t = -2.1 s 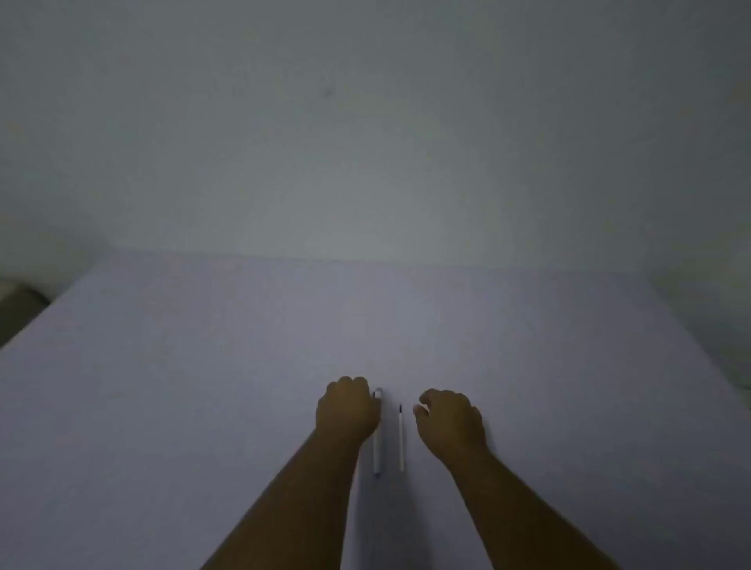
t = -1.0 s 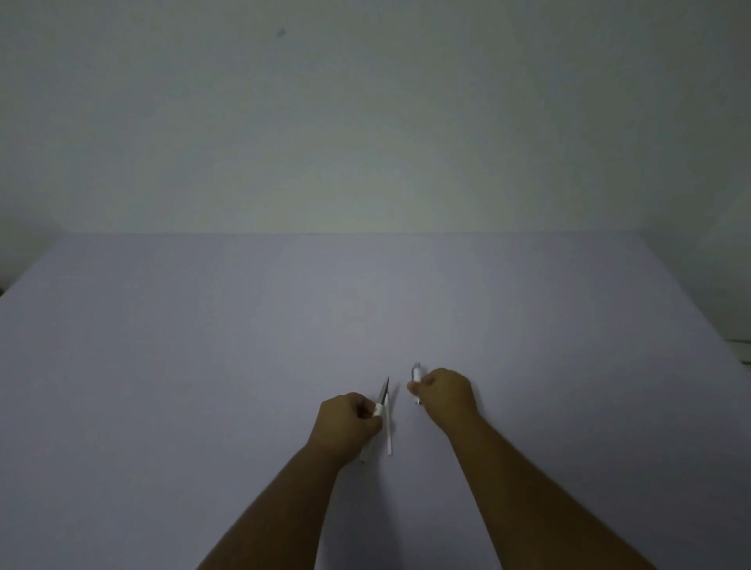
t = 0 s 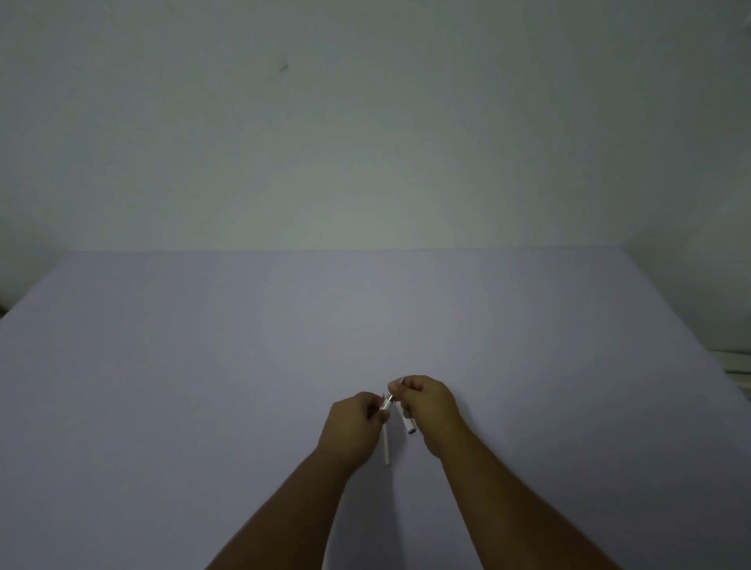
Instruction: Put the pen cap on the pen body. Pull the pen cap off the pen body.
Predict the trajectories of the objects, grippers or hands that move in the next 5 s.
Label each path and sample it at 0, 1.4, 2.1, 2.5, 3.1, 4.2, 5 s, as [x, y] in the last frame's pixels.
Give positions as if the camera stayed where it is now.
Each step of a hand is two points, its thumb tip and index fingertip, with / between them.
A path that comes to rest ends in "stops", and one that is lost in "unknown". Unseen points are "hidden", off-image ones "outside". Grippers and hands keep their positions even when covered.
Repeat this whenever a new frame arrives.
silver pen tip section: [391, 398] [394, 397] [399, 394] [401, 390] [425, 358] [417, 415] hidden
translucent refill with dark end: hidden hidden hidden hidden [400, 419] [386, 397] [399, 400]
left hand: [382, 405]/[381, 404] [385, 401]/[383, 398] [385, 403]/[382, 401] [384, 404]/[383, 402] [383, 414]/[390, 405] [382, 426]/[386, 416] [391, 418]/[394, 408]
right hand: [389, 383]/[387, 392] [393, 382]/[397, 393] [397, 391]/[393, 389] [402, 391]/[394, 380] [422, 359]/[429, 343] [420, 404]/[422, 406] [402, 398]/[402, 405]

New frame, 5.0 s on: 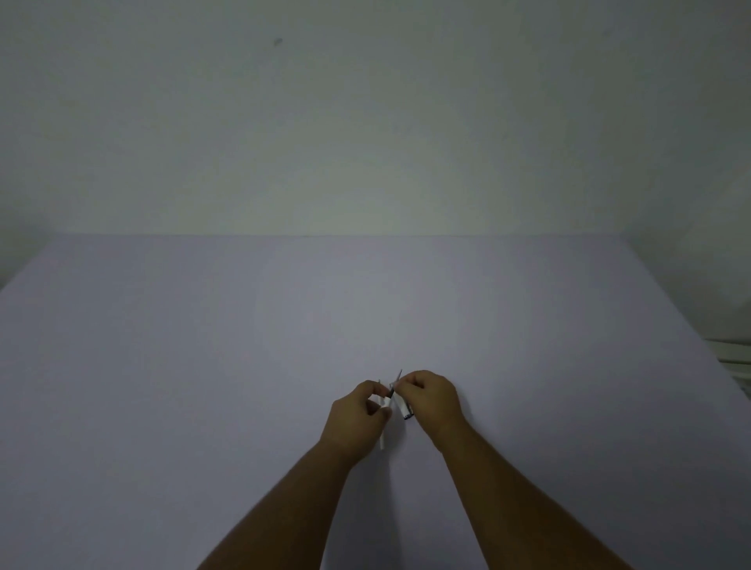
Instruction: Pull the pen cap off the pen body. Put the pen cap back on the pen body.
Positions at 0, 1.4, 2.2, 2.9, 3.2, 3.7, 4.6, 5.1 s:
white pen body: [385, 403] [352, 403] [360, 406] [379, 398] [372, 397] [364, 402] [379, 400] [382, 397]
silver pen tip section: hidden hidden hidden [411, 401] [411, 401] [405, 372] [394, 372] [393, 382]
white refill with black tip: [381, 430] [379, 413] [379, 375] [390, 384] [380, 378] [372, 382] [385, 390] hidden
translucent refill with dark end: [394, 385] [429, 433] stops
left hand: [386, 404]/[389, 394] [353, 404]/[351, 398] [364, 407]/[360, 405] [384, 400]/[382, 398] [379, 397]/[380, 385] [369, 402]/[372, 393] [381, 403]/[377, 400] [384, 399]/[382, 397]
right hand: [398, 385]/[397, 391] [381, 400]/[385, 400] [383, 373]/[381, 379] [395, 368]/[395, 377] [415, 373]/[418, 385] [408, 362]/[408, 375] [398, 362]/[391, 358] [390, 373]/[391, 380]

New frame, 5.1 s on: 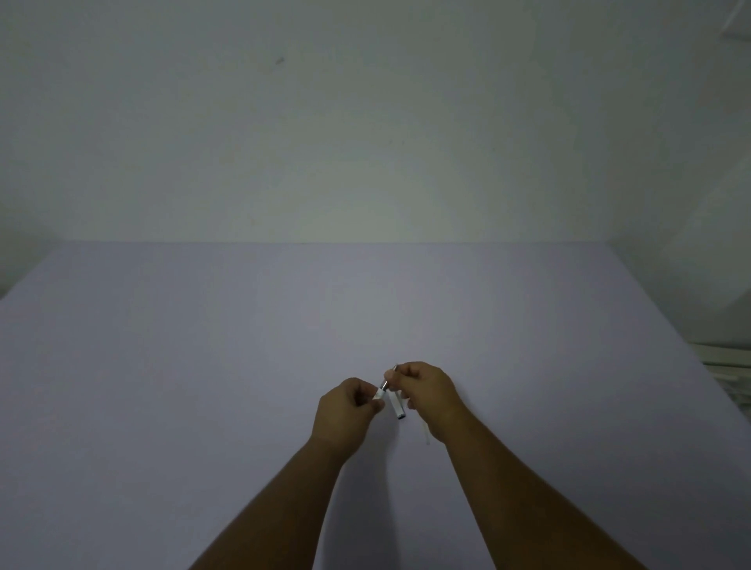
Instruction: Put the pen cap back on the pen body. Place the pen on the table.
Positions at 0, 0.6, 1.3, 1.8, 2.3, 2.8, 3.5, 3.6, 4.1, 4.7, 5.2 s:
white pen body: [378, 395] [383, 394] [383, 398] [385, 398] [382, 396] [380, 395] [373, 391] [368, 394] [356, 406] [374, 401] [384, 406]
white pen cap with clip: [397, 404] [397, 404] [397, 404] [397, 404] [397, 404] [397, 404] [397, 404] [397, 404] [388, 389] [386, 365] [390, 380]
silver pen tip section: [388, 380] [393, 383] [392, 387] [394, 390] [392, 387] [388, 385] [383, 373] [375, 376] [360, 386] [377, 387] hidden
left hand: [380, 397]/[378, 395] [385, 395]/[382, 395] [386, 401]/[384, 400] [388, 404]/[385, 401] [384, 396]/[381, 395] [382, 394]/[379, 394] [376, 394]/[371, 392] [372, 399]/[366, 390] [362, 408]/[359, 404] [381, 402]/[379, 400] [391, 408]/[392, 408]
right hand: [386, 371]/[386, 378] [386, 364]/[394, 378] [385, 371]/[389, 377] [386, 370]/[396, 389] [382, 368]/[394, 387] [382, 365]/[388, 382] [391, 354]/[393, 367] [406, 358]/[405, 366] [385, 382]/[395, 391] [387, 365]/[383, 366] [391, 377]/[387, 383]

